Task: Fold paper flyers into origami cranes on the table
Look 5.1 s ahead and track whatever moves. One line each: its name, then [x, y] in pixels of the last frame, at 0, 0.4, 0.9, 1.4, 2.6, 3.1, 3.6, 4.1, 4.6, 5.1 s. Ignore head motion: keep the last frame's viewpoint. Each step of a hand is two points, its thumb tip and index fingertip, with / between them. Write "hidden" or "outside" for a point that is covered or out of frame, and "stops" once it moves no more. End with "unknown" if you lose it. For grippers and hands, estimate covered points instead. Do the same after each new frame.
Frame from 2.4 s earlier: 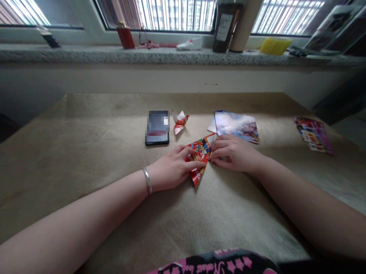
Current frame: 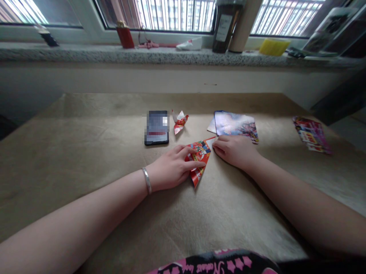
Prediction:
red and blue paper flyer: [198, 158] [200, 157] [200, 157] [200, 157] [199, 156] [198, 155] [199, 151] [197, 148] stops
left hand: [193, 171]/[205, 166] [194, 169]/[203, 163] [195, 169]/[203, 162] [193, 169]/[202, 162] [202, 187]/[205, 175] [197, 188]/[205, 183] [195, 174]/[199, 177] [190, 161]/[196, 161] [190, 162]/[199, 155] [185, 158]/[187, 159]
right hand: [215, 147]/[218, 150] [213, 161]/[211, 165] [211, 173]/[207, 178] [212, 166]/[209, 169] [209, 159]/[204, 156] [214, 157]/[207, 153] [216, 148]/[212, 147] [206, 161]/[201, 161] [206, 157]/[197, 157] [208, 157]/[199, 157]

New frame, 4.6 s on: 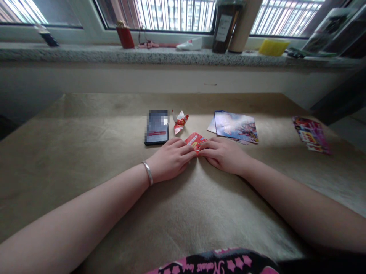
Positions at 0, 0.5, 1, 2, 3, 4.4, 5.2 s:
left hand: [190, 161]/[198, 155] [185, 157]/[186, 158] [181, 157]/[181, 158] [166, 159]/[166, 162] [181, 160]/[186, 158] [166, 157]/[170, 161] [180, 158]/[185, 150]
right hand: [205, 156]/[197, 156] [208, 156]/[199, 156] [209, 156]/[200, 156] [211, 157]/[201, 157] [210, 157]/[200, 158] [233, 154]/[228, 161] [220, 156]/[214, 151]

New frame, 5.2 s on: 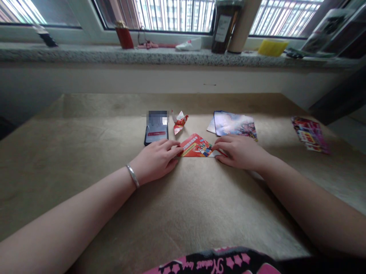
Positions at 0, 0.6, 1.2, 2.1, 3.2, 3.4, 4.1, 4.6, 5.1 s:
red and blue paper flyer: [197, 147] [194, 155] [196, 162] [195, 165] [194, 162] [194, 161] [194, 161] [199, 161] [201, 158]
left hand: [178, 158]/[183, 151] [184, 166]/[186, 165] [183, 167]/[191, 154] [188, 172]/[190, 157] [189, 165]/[190, 158] [189, 167]/[190, 157] [186, 170]/[191, 150] [187, 170]/[185, 154] [187, 169]/[188, 157]
right hand: [218, 156]/[213, 151] [215, 148]/[214, 148] [206, 159]/[199, 145] [205, 162]/[197, 153] [200, 181]/[194, 163] [202, 176]/[195, 165] [208, 171]/[204, 166] [211, 160]/[211, 160] [214, 155]/[219, 157]

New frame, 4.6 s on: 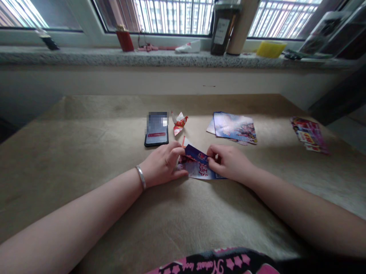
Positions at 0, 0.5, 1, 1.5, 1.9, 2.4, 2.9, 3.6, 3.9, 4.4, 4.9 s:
red and blue paper flyer: [198, 162] [201, 159] [201, 155] [201, 155] [202, 160] [201, 161] [200, 154] [200, 160] [199, 161] stops
left hand: [187, 171]/[185, 156] [187, 170]/[188, 159] [187, 169]/[194, 159] [189, 177]/[195, 159] [190, 178]/[197, 159] [187, 168]/[191, 166] [184, 163]/[189, 165] [186, 172]/[197, 165] [186, 178]/[196, 172] [183, 167]/[193, 159] [185, 168]/[199, 161]
right hand: [210, 161]/[211, 161] [213, 156]/[218, 158] [215, 150]/[213, 144] [211, 156]/[201, 156] [211, 160]/[204, 160] [211, 164]/[202, 162] [215, 166]/[206, 162] [220, 161]/[216, 163] [214, 156]/[214, 159] [209, 152]/[211, 154] [207, 152]/[209, 152]

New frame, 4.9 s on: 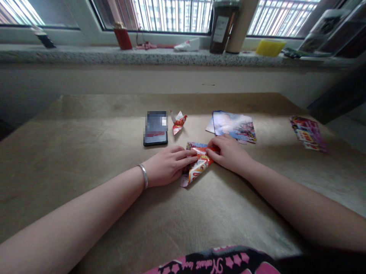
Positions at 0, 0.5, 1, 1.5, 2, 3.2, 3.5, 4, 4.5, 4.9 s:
left hand: [185, 167]/[199, 160] [186, 168]/[198, 160] [181, 166]/[194, 162] [183, 174]/[196, 173] [180, 171]/[191, 172] [181, 166]/[190, 162] [182, 165]/[191, 160] [187, 165]/[193, 158] stops
right hand: [207, 151]/[209, 151] [205, 170]/[198, 161] [212, 159]/[201, 157] [207, 164]/[197, 157] [205, 161]/[193, 155] [203, 160]/[191, 154] [203, 160]/[191, 154] [202, 161]/[195, 160] [203, 161]/[200, 162] [208, 162]/[205, 165]

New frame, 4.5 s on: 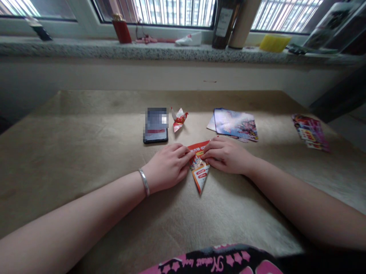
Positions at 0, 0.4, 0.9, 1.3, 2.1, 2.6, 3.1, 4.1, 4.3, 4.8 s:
left hand: [191, 166]/[196, 155] [190, 169]/[196, 155] [188, 171]/[197, 155] [188, 172]/[197, 156] [188, 175]/[202, 161] stops
right hand: [207, 160]/[203, 161] [211, 161]/[209, 164] [216, 162]/[213, 167] [214, 163]/[214, 167] [215, 164]/[214, 165] [216, 161]/[215, 163] [219, 153]/[216, 156] [222, 142]/[221, 143] [222, 141]/[222, 143] [224, 140]/[223, 141]

